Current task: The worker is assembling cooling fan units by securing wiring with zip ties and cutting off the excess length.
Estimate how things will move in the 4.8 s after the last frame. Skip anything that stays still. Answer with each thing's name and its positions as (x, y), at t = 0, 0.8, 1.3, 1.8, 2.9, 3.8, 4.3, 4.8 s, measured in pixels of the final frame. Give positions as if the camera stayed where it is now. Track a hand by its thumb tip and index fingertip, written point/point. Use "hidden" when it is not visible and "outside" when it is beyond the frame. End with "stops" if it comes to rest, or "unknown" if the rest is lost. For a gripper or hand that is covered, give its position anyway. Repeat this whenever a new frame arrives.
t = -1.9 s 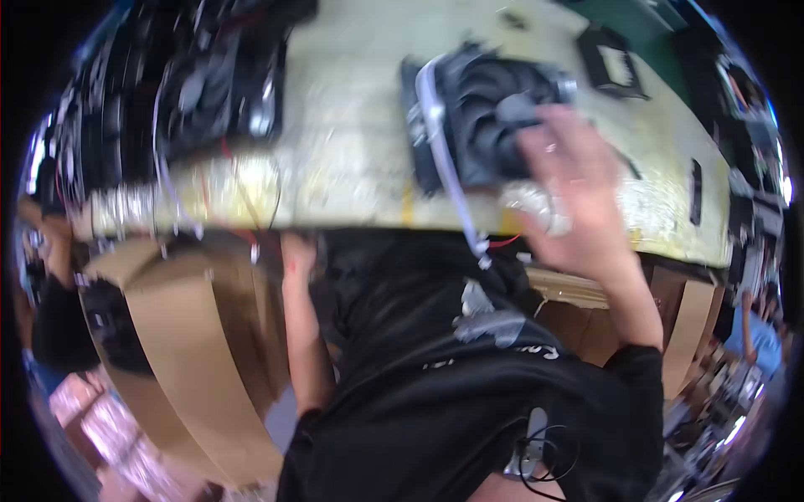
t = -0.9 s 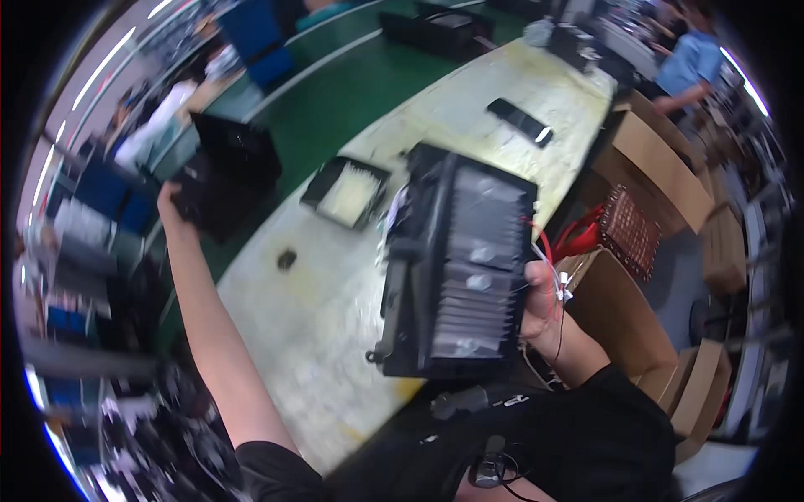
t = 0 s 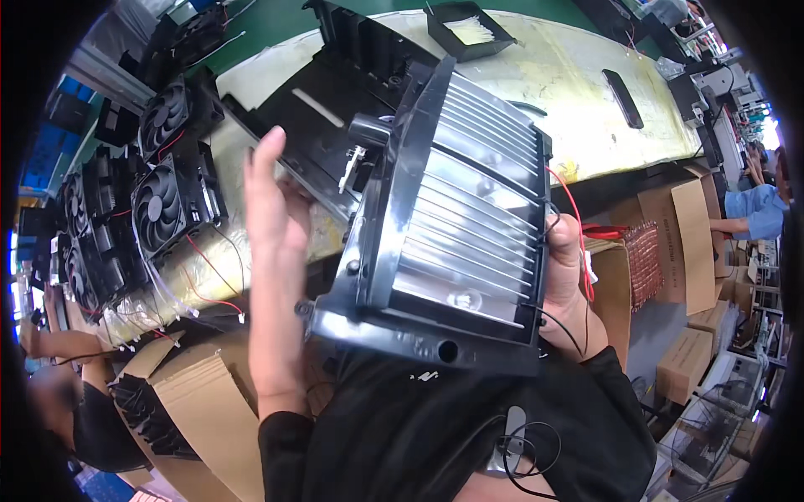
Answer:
black cooling fan unit with heatsink and wires: (440, 220) (435, 173) (438, 187) (409, 171) outside hidden hidden hidden
black plastic housing shell: (333, 119) (354, 138) (350, 160) (367, 143) outside outside hidden hidden
black cooling fan unit with heatsink and wires: hidden hidden hidden hidden (252, 2) outside (437, 134) (487, 150)
left hand: (276, 141)/(292, 136) (294, 192)/(295, 174) (298, 188)/(299, 170) (288, 195)/(286, 179) outside outside (409, 284)/(338, 133) (407, 216)/(349, 204)
right hand: (582, 221)/(517, 193) (495, 169)/(448, 142) (481, 194)/(443, 168) (570, 242)/(551, 235) outside unknown

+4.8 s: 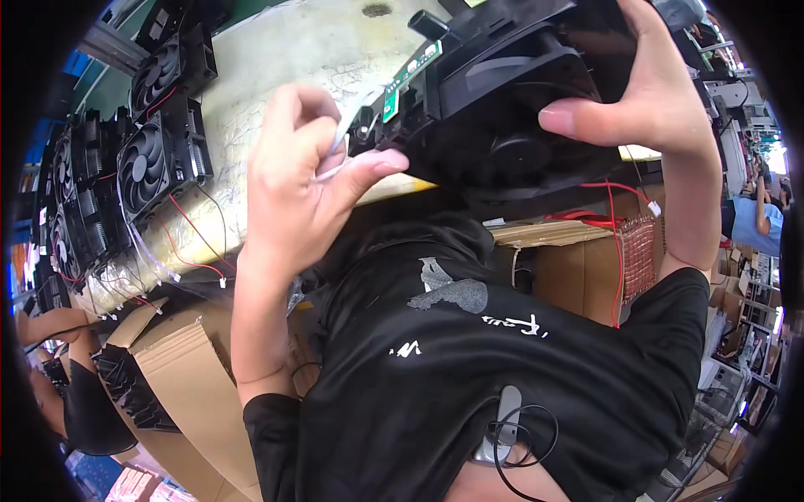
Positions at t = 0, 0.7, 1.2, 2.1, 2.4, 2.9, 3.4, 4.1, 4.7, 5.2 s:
black cooling fan unit with heatsink and wires: (496, 107) (361, 107) stops
small white zip tie: hidden hidden hidden outside outside (431, 13) (337, 124) (296, 99) (297, 103) (297, 123)
left hand: (402, 175)/(339, 160) (285, 132)/(281, 121) (287, 136)/(282, 114) (293, 135)/(280, 107) (295, 141)/(285, 114) (300, 130)/(313, 126) (290, 128)/(305, 128) (280, 141)/(287, 125) (281, 143)/(290, 127) (286, 147)/(295, 135)
right hand: (554, 123)/outside (373, 59)/(377, 60) (476, 11)/(471, 5) outside outside (316, 115)/(318, 109) (363, 137)/(327, 122) (285, 72)/(287, 74) (285, 75)/(286, 78) (293, 93)/(290, 91)

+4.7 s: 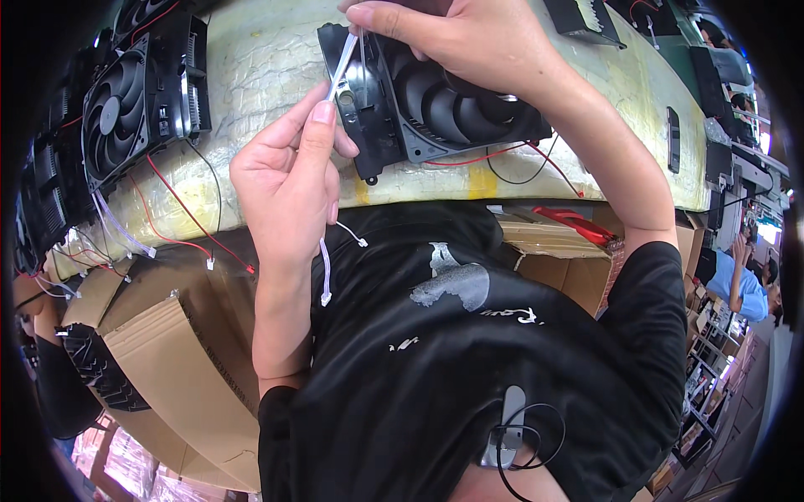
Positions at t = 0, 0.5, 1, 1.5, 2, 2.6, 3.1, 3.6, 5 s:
small white zip tie: (362, 60) (364, 93) (361, 105) (359, 115) (362, 99) (359, 93) (362, 94) hidden (332, 121)
left hand: (322, 108)/(332, 85) (334, 119)/(340, 98) (355, 157)/(357, 120) (345, 132)/(355, 120) (356, 123)/(361, 111) (377, 126)/(353, 95) (374, 124)/(354, 91) (375, 115)/(357, 85) (326, 129)/(329, 116)
right hand: (359, 16)/(353, 19) (372, 49)/(361, 41) (392, 83)/(394, 85) (398, 74)/(407, 71) (387, 89)/(372, 72) (391, 88)/(370, 75) (398, 84)/(379, 74) (387, 90)/(393, 76) (580, 126)/(591, 110)

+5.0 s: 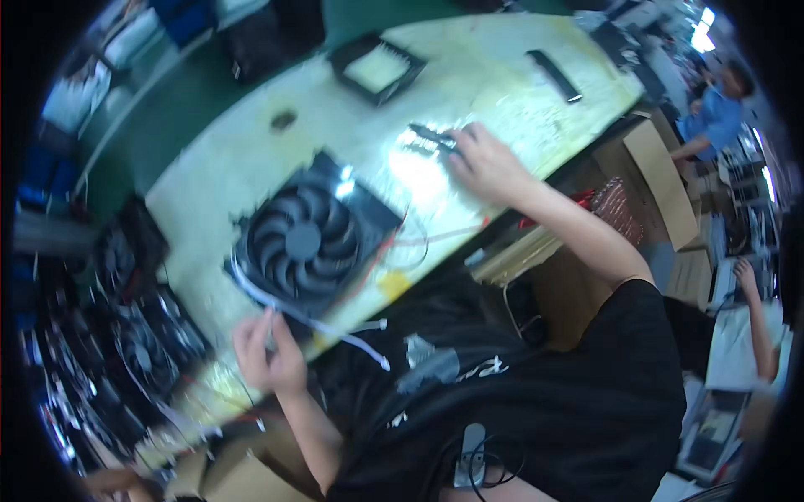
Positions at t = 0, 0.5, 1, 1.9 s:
black cooling fan unit with heatsink and wires: (312, 238) (312, 238) (312, 238) (289, 252)
green-handled cutting pliers: (442, 141) (317, 257) (297, 292) (400, 161)
small white zip tie: (273, 309) (276, 291) (272, 300) hidden
left hand: (274, 314)/(267, 309) (269, 299)/(263, 294) (273, 306)/(268, 306) (282, 354)/(266, 353)
right hand: (451, 157)/(451, 133) (375, 220)/(299, 233) (330, 272)/(319, 262) (370, 265)/(317, 233)

